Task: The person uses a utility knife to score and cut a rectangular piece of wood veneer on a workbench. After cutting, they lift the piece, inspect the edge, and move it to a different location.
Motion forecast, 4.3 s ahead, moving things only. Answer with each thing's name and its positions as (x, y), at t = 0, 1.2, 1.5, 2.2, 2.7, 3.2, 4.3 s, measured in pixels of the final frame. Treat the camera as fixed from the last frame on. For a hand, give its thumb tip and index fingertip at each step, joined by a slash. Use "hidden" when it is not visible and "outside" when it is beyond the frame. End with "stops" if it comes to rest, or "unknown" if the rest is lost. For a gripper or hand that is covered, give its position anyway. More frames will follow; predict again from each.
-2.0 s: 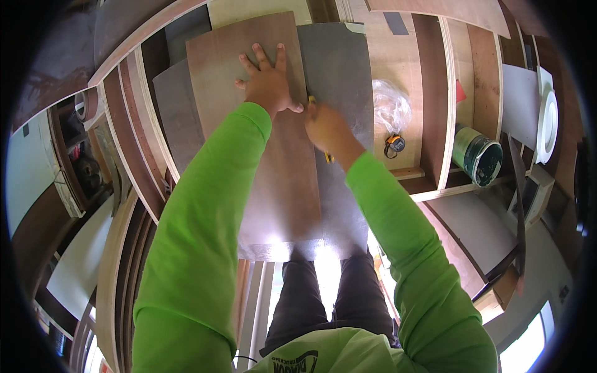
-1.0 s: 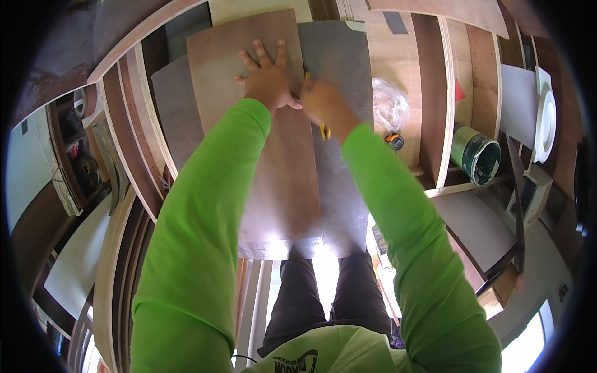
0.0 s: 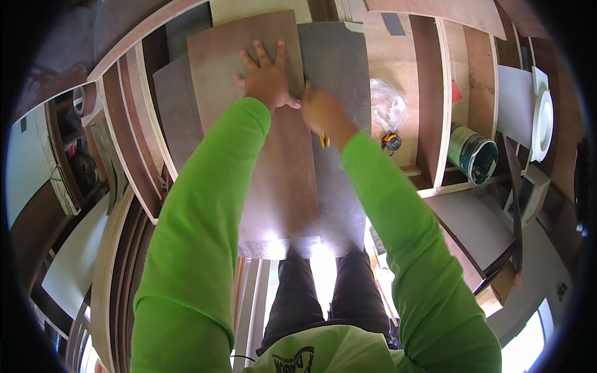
yellow utility knife: (322, 133) (350, 177) (397, 165) (465, 100) (387, 199) (314, 184) (302, 285)
brown wooden board: (266, 138) (267, 139) (266, 137) (260, 148) (265, 147) (261, 140) (223, 187)
narrow dark veneer strip: (349, 112) (330, 142) (357, 139) (414, 88) (444, 83) stops
left hand: (294, 104)/(278, 43) (291, 104)/(276, 43) (292, 103)/(277, 42) (282, 102)/(271, 42) (243, 133)/(211, 123) (230, 172)/(227, 172) (202, 194)/(221, 185)
right hand: (303, 105)/(309, 103) (344, 186)/(351, 178) (386, 174)/(389, 168) (476, 91)/(477, 88) (382, 180)/(380, 173) (304, 191)/(311, 179) (293, 297)/(296, 257)

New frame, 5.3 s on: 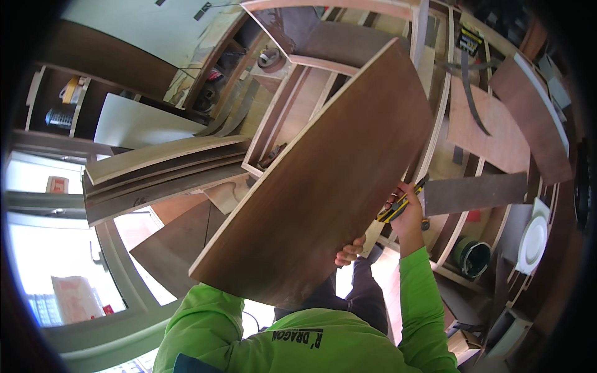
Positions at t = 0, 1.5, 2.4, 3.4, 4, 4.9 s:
yellow utility knife: (399, 205) hidden hidden hidden hidden (431, 277)
brown wooden board: (322, 182) (477, 131) (573, 226) (574, 237) (512, 150) (367, 232)
left hand: (315, 184)/(337, 197) (199, 122)/(297, 157) (529, 212)/(468, 257) (479, 192)/(486, 216) (326, 132)/(377, 123) (269, 229)/(300, 231)
right hand: (411, 185)/(397, 183) (568, 205)/(560, 157) unknown

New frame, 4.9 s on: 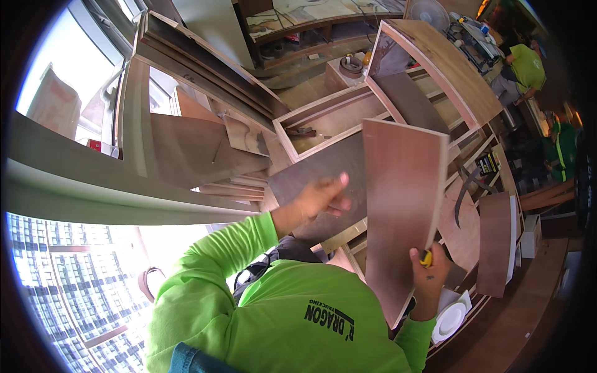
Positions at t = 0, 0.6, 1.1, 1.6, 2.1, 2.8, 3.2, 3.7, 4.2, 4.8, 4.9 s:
yellow utility knife: (425, 258) (351, 236) (351, 237) (386, 286) (373, 289) (368, 297) (365, 310) (367, 306) (366, 303) (358, 306) (357, 302)
brown wooden board: (401, 214) (328, 185) (320, 190) (284, 141) (222, 125) (241, 131) (249, 138) (245, 143) (238, 143) (244, 149) (240, 145)
left hand: (340, 176)/(342, 193) (292, 94)/(297, 123) (289, 155)/(308, 158) (241, 141)/(248, 139) (185, 113)/(185, 110) (219, 117)/(217, 117) (235, 131)/(233, 130) (232, 139)/(230, 138) (218, 139)/(216, 141) (224, 132)/(228, 135) (221, 127)/(225, 129)
right hand: (414, 250)/(424, 253) (352, 231)/(359, 221) (353, 240)/(359, 220) (381, 281)/(381, 280) (368, 286)/(367, 288) (363, 293)/(362, 295) (357, 306)/(356, 308) (359, 304)/(360, 304) (357, 303)/(358, 304) (351, 303)/(354, 306) (349, 300)/(352, 303)

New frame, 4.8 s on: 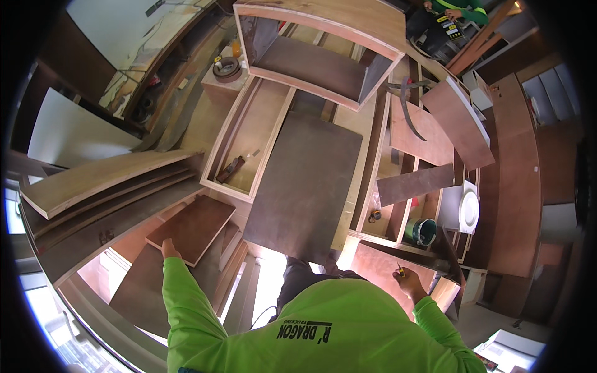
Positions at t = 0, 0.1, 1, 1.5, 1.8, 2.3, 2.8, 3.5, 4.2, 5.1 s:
yellow utility knife: (400, 271) (397, 269) (390, 261) (449, 271) (441, 284) (440, 283) hidden hidden hidden hidden
large dark veneer sheet: (303, 186) (303, 186) (303, 186) (303, 186) (303, 186) (303, 186) (303, 186) (298, 192) (312, 190) (334, 262)
left hand: (167, 235)/(171, 233) (161, 235)/(165, 232) (288, 277)/(278, 264) (270, 266)/(260, 257) (272, 266)/(263, 260) (280, 272)/(273, 269) (299, 275)/(288, 281) (283, 252)/(288, 258) (307, 228)/(311, 234) outside
right hand: (394, 274)/(397, 273) (391, 274)/(393, 272) (385, 269)/(385, 265) (445, 275)/(450, 272) (436, 288)/(441, 288) (438, 287)/(439, 290) (441, 257)/(438, 263) (402, 313)/(400, 308) (383, 293)/(383, 288) (386, 231)/(383, 227)

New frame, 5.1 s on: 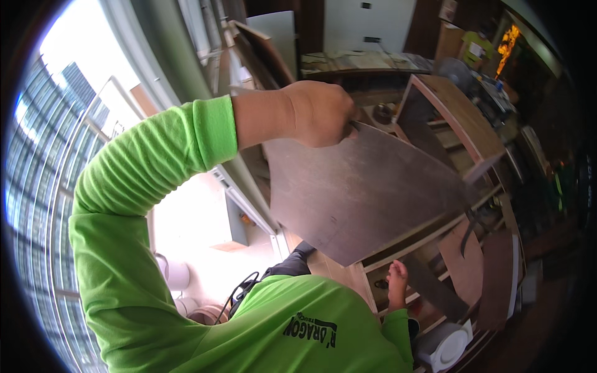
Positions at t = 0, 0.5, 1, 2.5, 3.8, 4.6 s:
large dark veneer sheet: (359, 191) (342, 229) (207, 248) (131, 113) (208, 158) (210, 168)
left hand: (352, 134)/(341, 127) (253, 236)/(253, 229) (165, 235)/(163, 231) (78, 105)/(81, 101) (193, 122)/(192, 122) (186, 123)/(189, 123)
right hand: (391, 266)/(391, 262) (383, 274)/(382, 272) (340, 291)/(340, 291) (192, 156)/(192, 159) (202, 207)/(204, 210) (201, 215)/(202, 220)

